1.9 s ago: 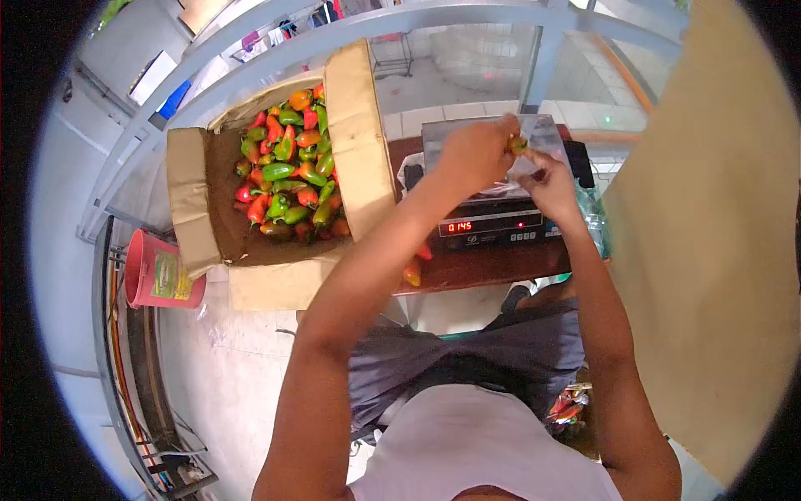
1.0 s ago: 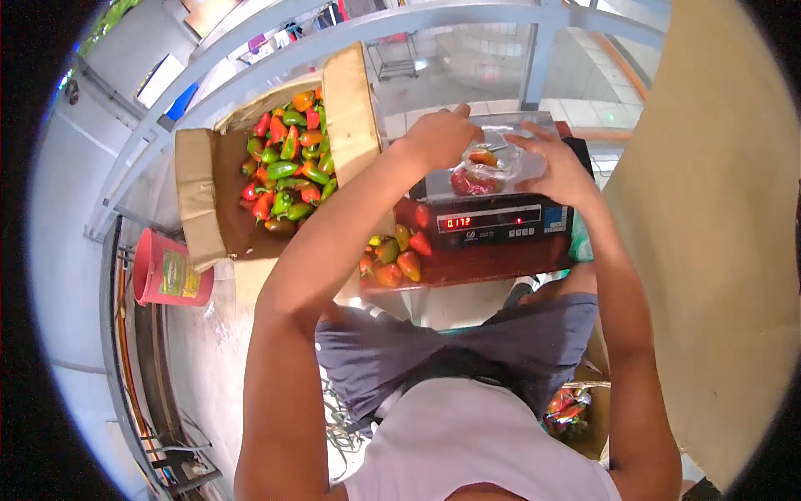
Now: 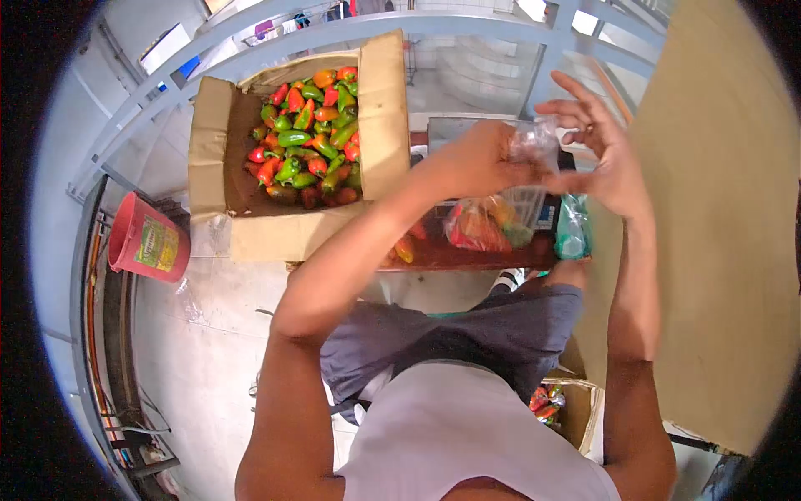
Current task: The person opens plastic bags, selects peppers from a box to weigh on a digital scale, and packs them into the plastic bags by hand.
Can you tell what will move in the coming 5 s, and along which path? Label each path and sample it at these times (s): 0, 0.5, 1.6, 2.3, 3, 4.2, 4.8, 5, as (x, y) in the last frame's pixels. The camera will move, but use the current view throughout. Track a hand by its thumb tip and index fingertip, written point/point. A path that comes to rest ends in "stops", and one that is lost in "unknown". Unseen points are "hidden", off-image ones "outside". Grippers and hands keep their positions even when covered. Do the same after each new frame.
clear plastic bag of peppers: (491, 213) (496, 302) (508, 252) (485, 280) (474, 289) (507, 303) (526, 325) (563, 372)
left hand: (540, 190)/(537, 175) (482, 168)/(470, 163) (496, 330)/(500, 323) (467, 281)/(473, 268) (475, 257)/(478, 268) (501, 303)/(509, 271) (524, 307)/(520, 276) (447, 274)/(457, 251)
right hand: (546, 179)/(553, 91) (489, 295)/(493, 315) (538, 265)/(545, 261) (499, 268)/(506, 268) (488, 273)/(487, 258) (507, 302)/(506, 294) (579, 303)/(538, 288) (595, 359)/(565, 343)

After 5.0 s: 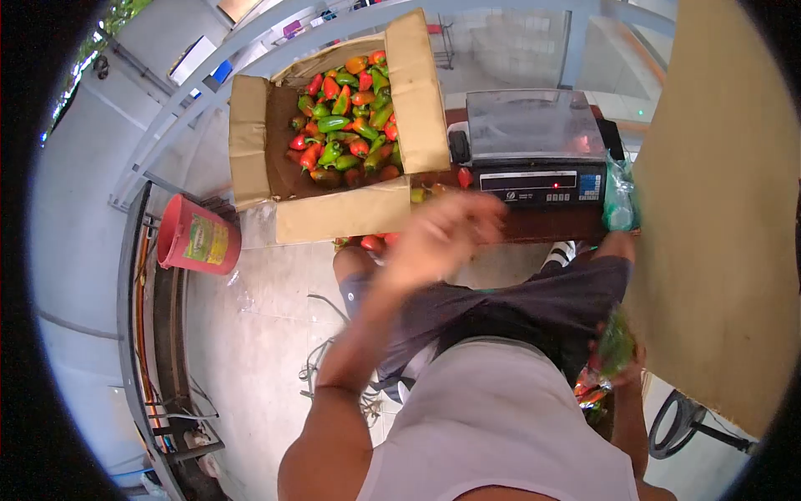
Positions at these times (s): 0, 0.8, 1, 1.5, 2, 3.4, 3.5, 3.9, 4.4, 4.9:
clear plastic bag of peppers: (611, 351) (593, 383) stops
long yellow-orange pepper: hidden hidden hidden hidden hidden hidden hidden (533, 136) (476, 115) (474, 145)
left hand: (486, 238)/(495, 214) (378, 160)/(364, 144) (366, 167)/(356, 156) (345, 167)/(346, 156) (345, 185)/(343, 172) (529, 142)/(552, 131) (529, 140)/(553, 133) (524, 144)/(538, 124) (481, 118)/(465, 113) (480, 150)/(470, 147)
right hand: (643, 338)/(614, 320) (593, 390)/(597, 392) (634, 296)/(636, 296) (626, 213)/(624, 205) (621, 216)/(624, 212) (623, 219)/(628, 216) (622, 218)/(626, 215) (621, 218)/(625, 215) (637, 220)/(639, 214) (619, 213)/(621, 204)

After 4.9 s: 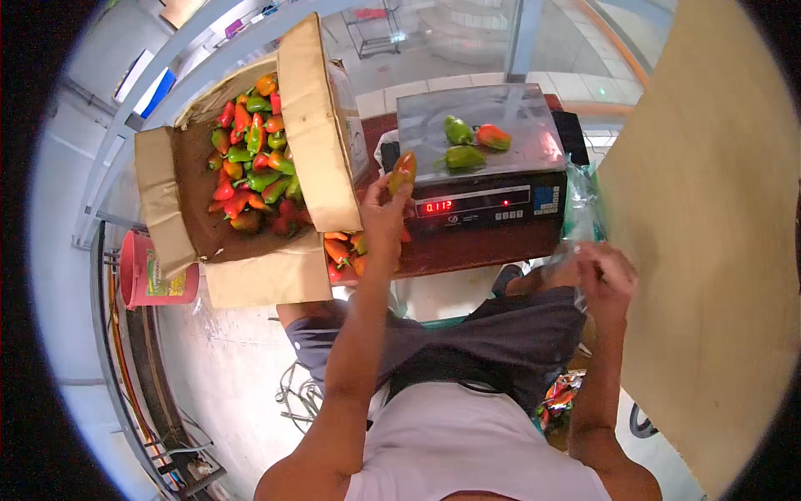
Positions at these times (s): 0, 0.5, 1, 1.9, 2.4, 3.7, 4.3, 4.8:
empty clear plastic bag: (579, 244) (512, 266) (481, 305) (499, 338) (475, 340) (423, 321) (414, 324) (415, 326)
long yellow-orange pepper: (402, 173) (428, 152) stops
left hand: (408, 181)/(398, 175) (458, 219)/(436, 190) (427, 321)/(424, 316) (460, 347)/(459, 347) (458, 361)/(458, 358) (447, 352)/(447, 355) (440, 358)/(446, 356) (442, 351)/(446, 353)
right hand: (580, 257)/(583, 250) (506, 299)/(507, 287) (519, 292)/(517, 293) (501, 333)/(500, 322) (482, 329)/(480, 313) (463, 343)/(464, 334) (456, 348)/(455, 339) (458, 351)/(457, 340)

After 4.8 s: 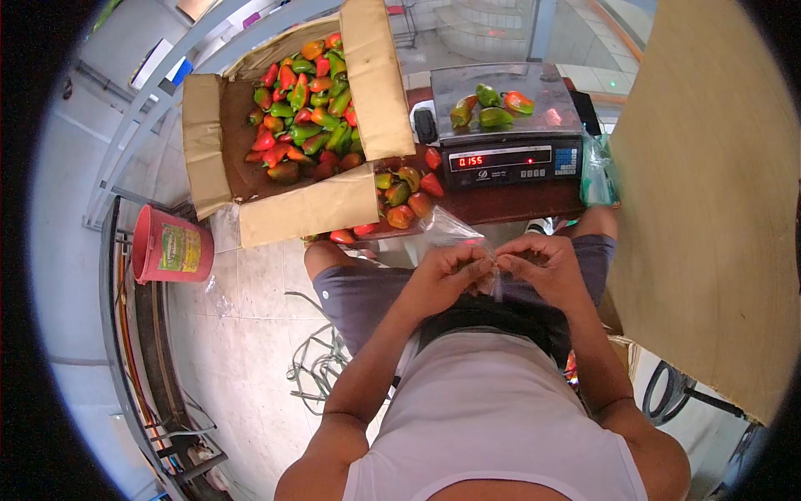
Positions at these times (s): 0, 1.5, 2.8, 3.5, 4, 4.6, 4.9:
empty clear plastic bag: (461, 240) (485, 235) (486, 232) (510, 217) (534, 196) (516, 188) (523, 194)
bright red pepper: (275, 153) (275, 153) (275, 153) (275, 153) (275, 152) (472, 73) (502, 79)
left hand: (486, 265)/(488, 270) (462, 240)/(460, 243) (467, 255)/(473, 244) (420, 246)/(432, 216) (275, 151)/(260, 156) (477, 84)/(468, 64) (509, 86)/(495, 72)
right hand: (502, 262)/(500, 255) (517, 224)/(525, 211) (504, 245)/(500, 244) (536, 217)/(525, 209) (549, 213)/(551, 200) (539, 206)/(541, 195) (547, 208)/(549, 197)

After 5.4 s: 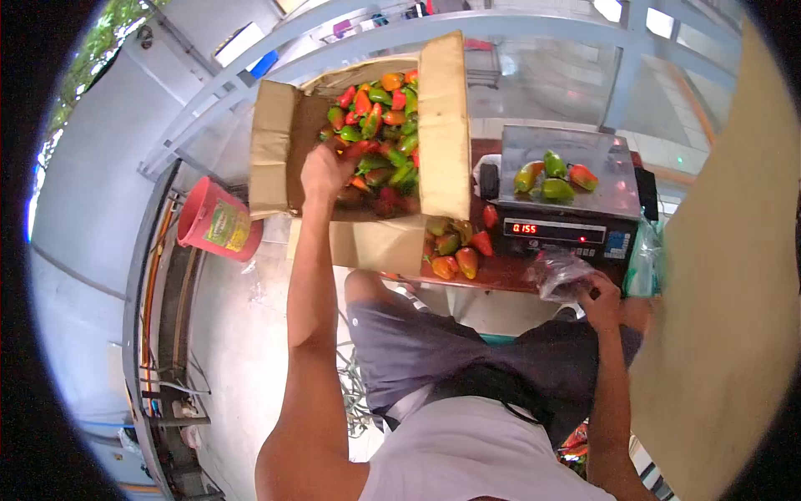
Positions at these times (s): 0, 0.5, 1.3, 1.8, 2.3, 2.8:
plump green pepper: (557, 189) (561, 191) (442, 153) (394, 176) hidden hidden
bright red pepper: (357, 150) (372, 191) stops
orange-red pepper: hidden (329, 154) (329, 154) (329, 154) (331, 149) (327, 103)
left hand: (356, 152)/(340, 149) (561, 198)/(559, 182) (431, 166)/(411, 132) (386, 190)/(384, 162) (330, 135)/(327, 132) (314, 122)/(328, 111)

